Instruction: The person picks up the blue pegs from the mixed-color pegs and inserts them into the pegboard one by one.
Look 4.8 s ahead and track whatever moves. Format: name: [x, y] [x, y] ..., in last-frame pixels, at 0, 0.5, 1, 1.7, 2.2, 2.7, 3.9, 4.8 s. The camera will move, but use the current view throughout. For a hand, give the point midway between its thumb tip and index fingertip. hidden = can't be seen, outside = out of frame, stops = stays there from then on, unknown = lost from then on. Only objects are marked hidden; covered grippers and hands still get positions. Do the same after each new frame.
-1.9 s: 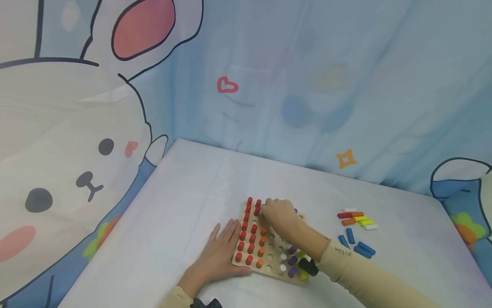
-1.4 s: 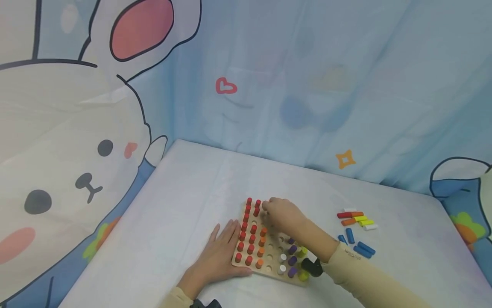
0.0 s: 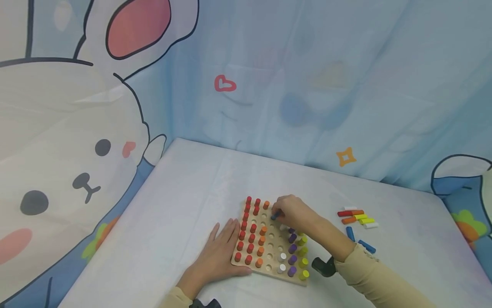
right hand: [287, 215] [286, 215] [285, 215] [298, 206] [337, 200] [353, 205] [361, 228] [359, 231]

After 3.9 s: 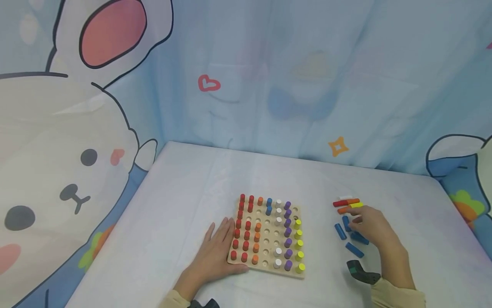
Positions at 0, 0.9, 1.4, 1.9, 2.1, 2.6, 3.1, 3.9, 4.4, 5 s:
blue wooden peg: [347, 223] [345, 221] [344, 221] [343, 217] [342, 217] [340, 214] [339, 211] [332, 211] [325, 212] [320, 211]
right hand: [357, 218] [355, 221] [354, 220] [352, 219] [351, 218] [347, 214] [345, 211] [340, 210] [335, 211] [330, 209]

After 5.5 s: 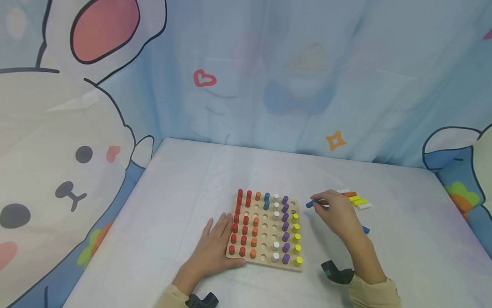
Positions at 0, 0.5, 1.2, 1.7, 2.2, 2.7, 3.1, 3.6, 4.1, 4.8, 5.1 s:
blue wooden peg: [312, 203] [306, 203] [292, 205] [280, 209] [271, 212] [268, 214] stops
right hand: [324, 201] [318, 201] [305, 204] [292, 210] [283, 212] [280, 213] stops

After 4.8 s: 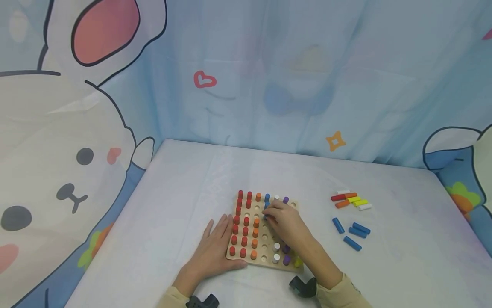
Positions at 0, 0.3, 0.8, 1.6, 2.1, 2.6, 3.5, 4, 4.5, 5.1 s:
right hand: [278, 215] [278, 214] [278, 214] [277, 214] [277, 214] [277, 214] [289, 206] [307, 201] [316, 198] [328, 198]

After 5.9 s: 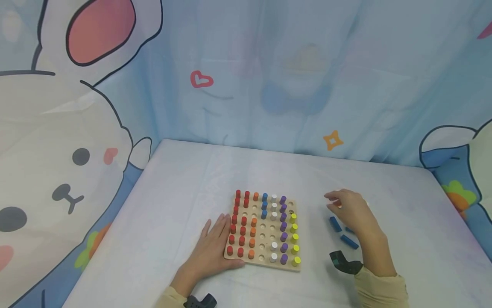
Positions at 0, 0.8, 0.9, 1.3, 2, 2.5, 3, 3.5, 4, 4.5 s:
blue wooden peg: [335, 224] [335, 224] [335, 224] [335, 224] [333, 216] [333, 216] [331, 216] [330, 215] [329, 212] [327, 210]
right hand: [336, 201] [341, 212] [341, 213] [340, 215] [339, 218] [339, 219] [338, 219] [336, 219] [335, 215] [333, 212]

